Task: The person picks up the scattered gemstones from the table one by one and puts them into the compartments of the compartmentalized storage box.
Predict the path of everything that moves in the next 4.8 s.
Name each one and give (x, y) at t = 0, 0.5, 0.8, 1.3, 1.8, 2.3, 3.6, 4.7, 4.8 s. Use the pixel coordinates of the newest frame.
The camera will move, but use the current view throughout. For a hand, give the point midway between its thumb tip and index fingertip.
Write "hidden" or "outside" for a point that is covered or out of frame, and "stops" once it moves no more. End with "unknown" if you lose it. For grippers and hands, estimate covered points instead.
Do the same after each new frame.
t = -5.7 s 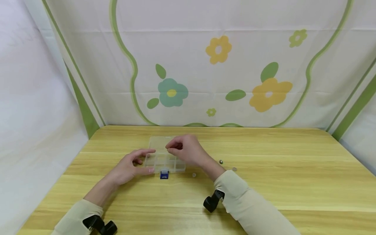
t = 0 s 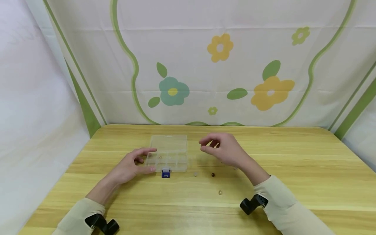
right hand: (201, 148) (215, 146) (219, 145) (221, 149) (222, 155) (221, 161) (221, 164) stops

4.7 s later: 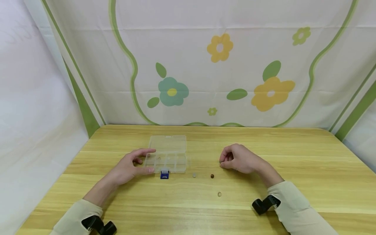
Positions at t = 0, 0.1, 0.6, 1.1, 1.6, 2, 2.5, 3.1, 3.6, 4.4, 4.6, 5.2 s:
dark green gemstone: (221, 163) (221, 162) (221, 155) (219, 153) (219, 151) (217, 150) (214, 150) (211, 151) (208, 151) (205, 154) (204, 155) (200, 155)
right hand: (222, 166) (222, 166) (222, 158) (220, 155) (220, 153) (218, 152) (215, 152) (213, 153) (210, 153) (207, 157) (205, 158) (201, 158)

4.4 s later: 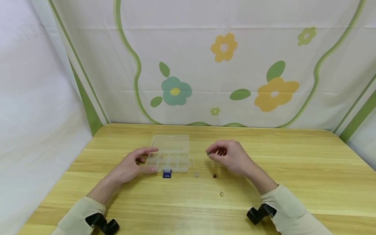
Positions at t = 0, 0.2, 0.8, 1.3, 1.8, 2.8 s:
dark green gemstone: (208, 154) (207, 155) (203, 155) (194, 153) (183, 152) (163, 155)
right hand: (209, 156) (208, 157) (203, 157) (195, 156) (183, 155) (162, 158)

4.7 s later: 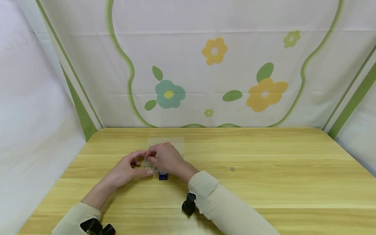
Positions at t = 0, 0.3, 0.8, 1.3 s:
right hand: (145, 160) (146, 159) (149, 159) (158, 153)

